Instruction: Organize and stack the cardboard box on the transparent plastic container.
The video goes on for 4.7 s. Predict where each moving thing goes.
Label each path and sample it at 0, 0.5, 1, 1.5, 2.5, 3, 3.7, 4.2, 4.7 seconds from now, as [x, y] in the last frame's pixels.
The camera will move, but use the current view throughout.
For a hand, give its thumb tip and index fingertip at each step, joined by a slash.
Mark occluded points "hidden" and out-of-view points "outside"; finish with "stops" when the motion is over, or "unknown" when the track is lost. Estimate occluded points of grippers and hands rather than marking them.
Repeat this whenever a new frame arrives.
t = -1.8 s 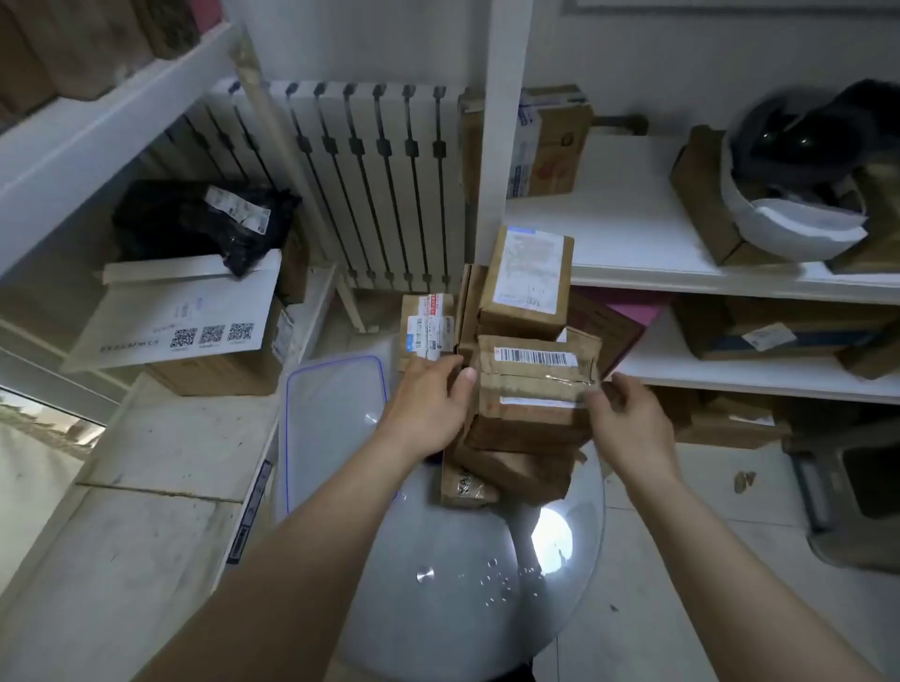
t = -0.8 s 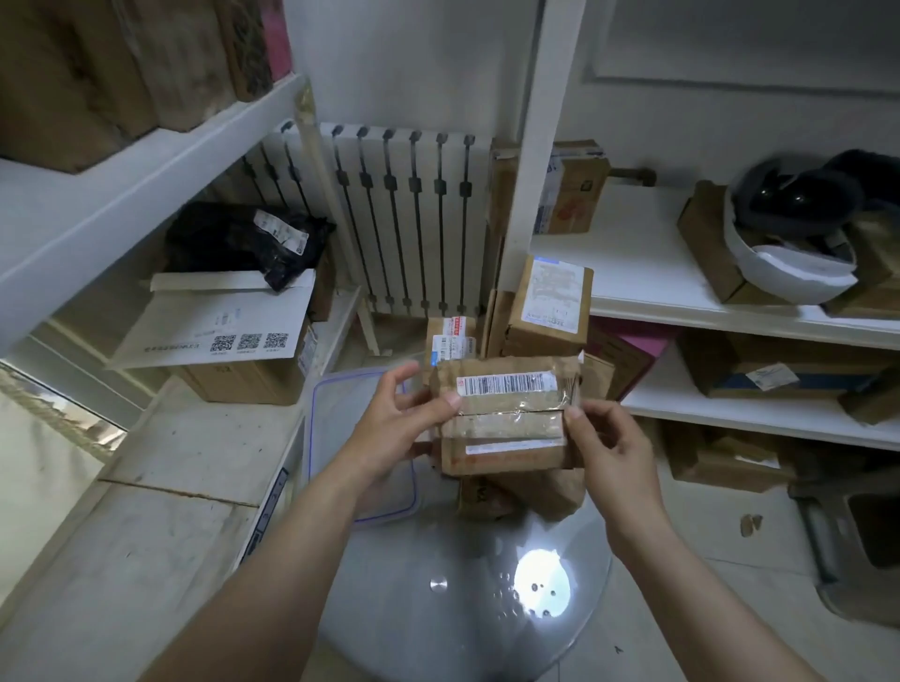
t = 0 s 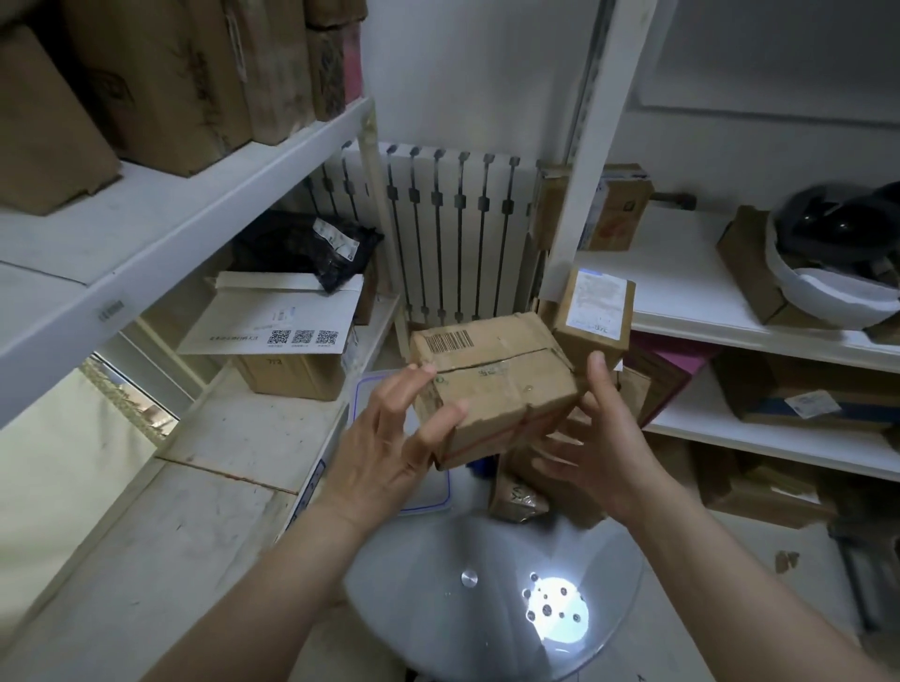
small taped cardboard box with barcode strip: [495, 387] [487, 395] [462, 390] [466, 386] [444, 374] [446, 379] [444, 386] [401, 428] [373, 406]
transparent plastic container with blue-trimmed lid: [401, 457] [401, 457] [401, 457] [401, 457] [401, 457] [401, 457] [401, 457] [401, 457] [389, 439]
left hand: [434, 420]/[454, 391] [366, 449]/[408, 377] [378, 388]/[392, 372] [397, 386]/[393, 391] [416, 371]/[392, 370] [396, 378]/[392, 377] [382, 377]/[393, 387] [352, 435]/[366, 432] [331, 418]/[343, 414]
right hand: [581, 360]/[533, 388] [544, 378]/[525, 388] [510, 387]/[506, 390] [454, 439]/[495, 349] [442, 441]/[454, 402] [510, 355]/[497, 359] [491, 372]/[493, 391] [442, 424]/[441, 429] [442, 445]/[436, 440]

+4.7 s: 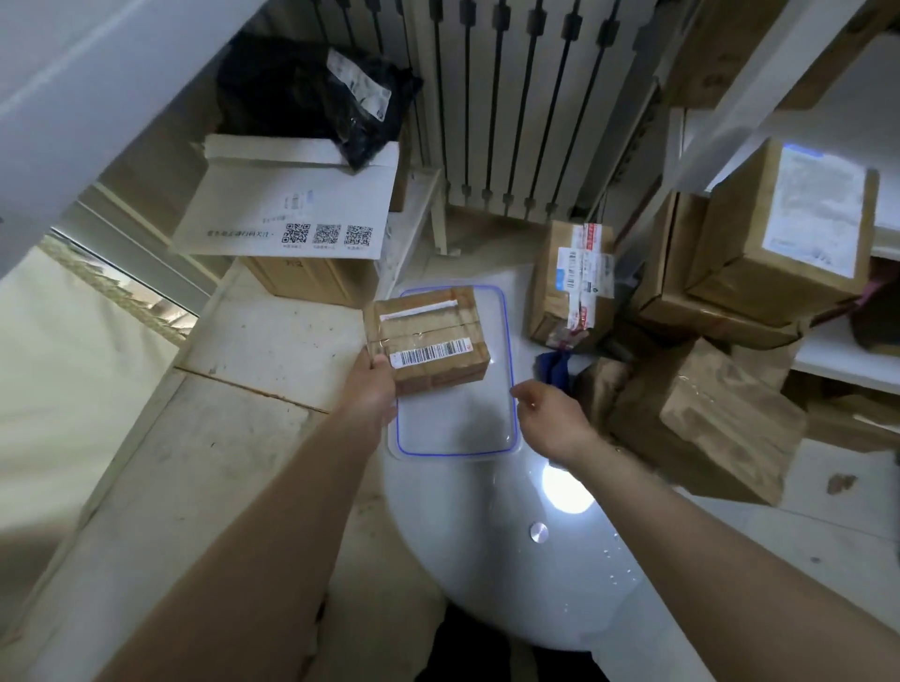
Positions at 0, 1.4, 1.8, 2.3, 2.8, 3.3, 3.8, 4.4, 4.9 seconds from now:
small taped cardboard box with barcode strip: [427, 339] [445, 311] [448, 311] [447, 309] [435, 301] stops
plain brown cardboard box with shipping label on one side: [707, 419] [707, 419] [707, 419] [707, 419] [707, 419] [685, 416] [691, 417] [626, 403] [545, 372]
transparent plastic container with blue-trimmed lid: [453, 387] [456, 372] [457, 376] [468, 404] stops
left hand: [378, 361]/[391, 351] [403, 308]/[410, 303] [409, 310]/[408, 307] [410, 298]/[383, 304] [618, 283]/[622, 285] [686, 370]/[682, 369] [695, 407]/[708, 396] [611, 363]/[610, 365] [472, 340]/[481, 359]
right hand: [524, 401]/[512, 389] [516, 448]/[496, 421] [515, 447]/[498, 421] [508, 405]/[490, 386] [720, 349]/[694, 332] [821, 429]/[822, 428] [809, 430]/[813, 433] [771, 366]/[748, 384] [689, 317]/[658, 336]

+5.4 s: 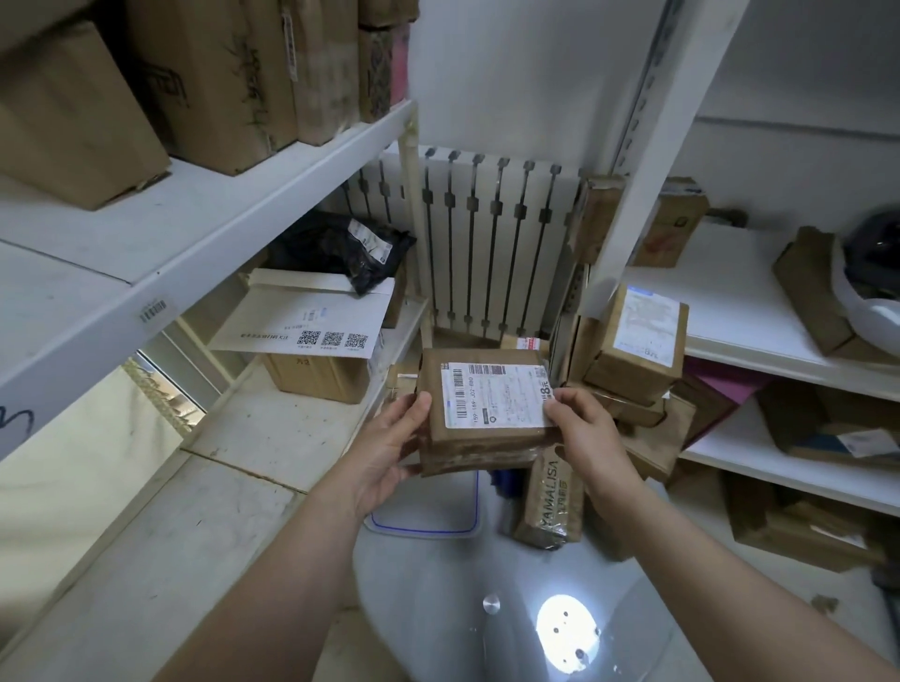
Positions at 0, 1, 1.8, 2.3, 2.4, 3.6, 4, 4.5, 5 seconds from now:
plain brown cardboard box with shipping label on one side: [487, 411] [496, 375] [498, 385] [487, 391] [483, 393] [447, 413] [446, 418] [432, 455] [426, 442]
left hand: [432, 399]/[435, 396] [492, 449]/[431, 353] [414, 419]/[399, 341] [423, 389]/[412, 392] [421, 394]/[414, 402] [401, 431]/[390, 388] [394, 442]/[393, 393] [386, 471]/[385, 460] [386, 460]/[391, 444]
right hand: [547, 401]/[537, 403] [553, 361]/[543, 371] [543, 350]/[542, 365] [526, 358]/[531, 372] [519, 362]/[529, 374] [492, 433]/[484, 412] [494, 446]/[485, 414] [474, 481]/[475, 476] [463, 475]/[456, 465]

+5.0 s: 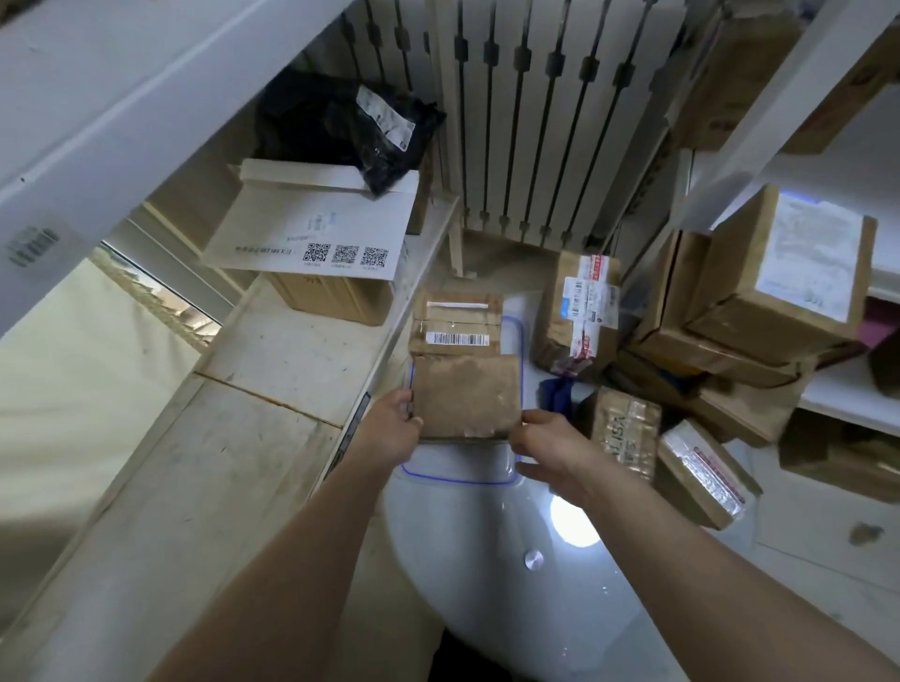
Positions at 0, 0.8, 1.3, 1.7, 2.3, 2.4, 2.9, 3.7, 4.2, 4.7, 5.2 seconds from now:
plain brown cardboard box with shipping label on one side: [465, 398] [454, 389] stops
YAMALISA cardboard box: [623, 436] [623, 436] [623, 436] [623, 436] [623, 436] [623, 436] [623, 436] [642, 452] [634, 440] [664, 443] [625, 427]
left hand: [417, 423]/[422, 401] [400, 411]/[410, 382] [419, 398]/[389, 358] [499, 358]/[476, 312] [737, 324]/[697, 275] [740, 333]/[699, 282] [718, 329]/[706, 270] [667, 458]/[606, 398] [668, 480]/[614, 397] [643, 502]/[611, 395] [596, 460]/[552, 367]
right hand: [512, 443]/[502, 425] [493, 435]/[496, 408] [499, 424]/[508, 399] [601, 368]/[592, 358] outside [884, 347]/[896, 365] [863, 337]/[849, 326] [805, 433]/[806, 425] [778, 462]/[778, 453] [721, 413]/[706, 440] [649, 440]/[651, 413]

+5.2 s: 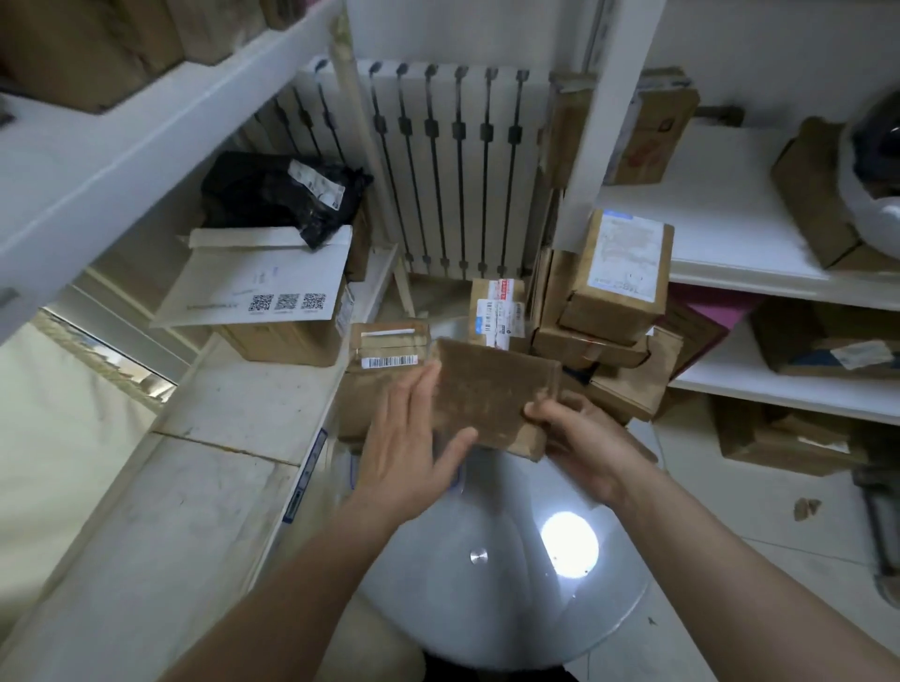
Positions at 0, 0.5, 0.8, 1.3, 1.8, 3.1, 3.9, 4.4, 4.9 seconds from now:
YAMALISA cardboard box: [492, 398] [463, 433] [457, 427] [419, 482] [368, 474] stops
left hand: [472, 427]/[434, 360] [405, 445]/[421, 380] [411, 399]/[397, 396] [366, 468]/[381, 473] [319, 468]/[343, 476] [337, 457]/[316, 436] [510, 371]/[527, 365] [585, 289]/[553, 264] [606, 277]/[600, 267]
right hand: [516, 407]/[535, 393] [509, 468]/[513, 393] [502, 424]/[505, 418] [481, 437]/[471, 482] [409, 454]/[413, 473] [409, 479]/[421, 469] [598, 382]/[590, 387] [671, 308]/[683, 300] [690, 285]/[690, 265]

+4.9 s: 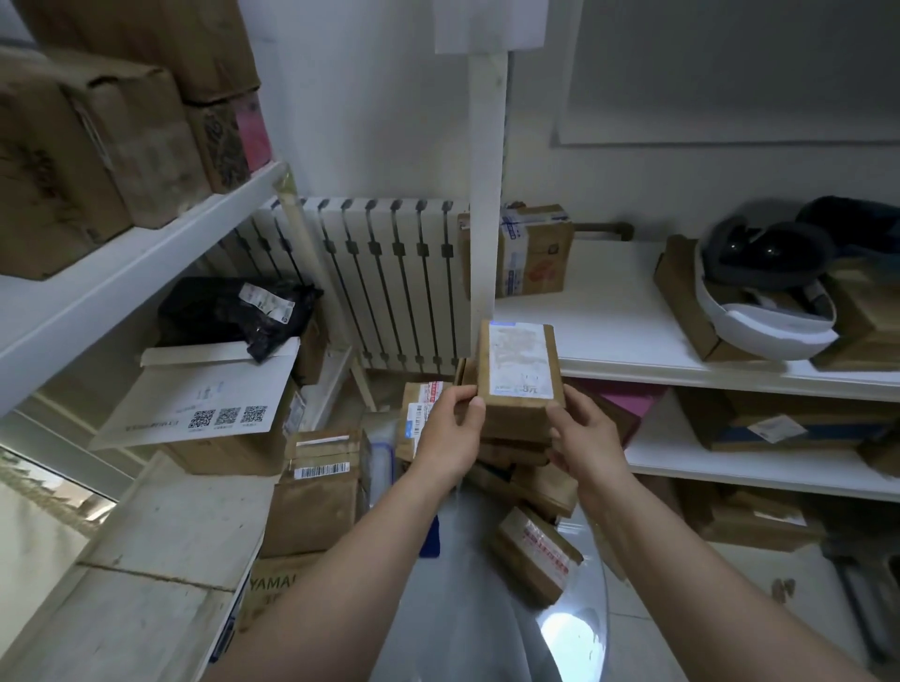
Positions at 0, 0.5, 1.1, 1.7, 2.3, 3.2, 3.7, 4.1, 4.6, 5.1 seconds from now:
cardboard box with large white and blue label: [519, 377] [483, 370] [432, 410] [449, 420] [444, 439] [422, 450] [425, 436] [437, 413] [429, 469] [410, 486]
left hand: [478, 396]/[479, 385] [467, 402]/[443, 387] [408, 477]/[368, 380] [352, 462]/[331, 407] [376, 469]/[352, 438] [400, 516]/[356, 424] [370, 503]/[395, 473] [393, 514]/[371, 452] [408, 544]/[372, 448] [388, 543]/[354, 411]
right hand: [551, 398]/[555, 378] [520, 400]/[529, 389] [528, 395]/[497, 404] [479, 453]/[495, 426] [484, 468]/[487, 428] [478, 450]/[478, 438] [442, 447]/[437, 445] [458, 452]/[464, 415] [450, 465]/[445, 414] [417, 429]/[424, 393]

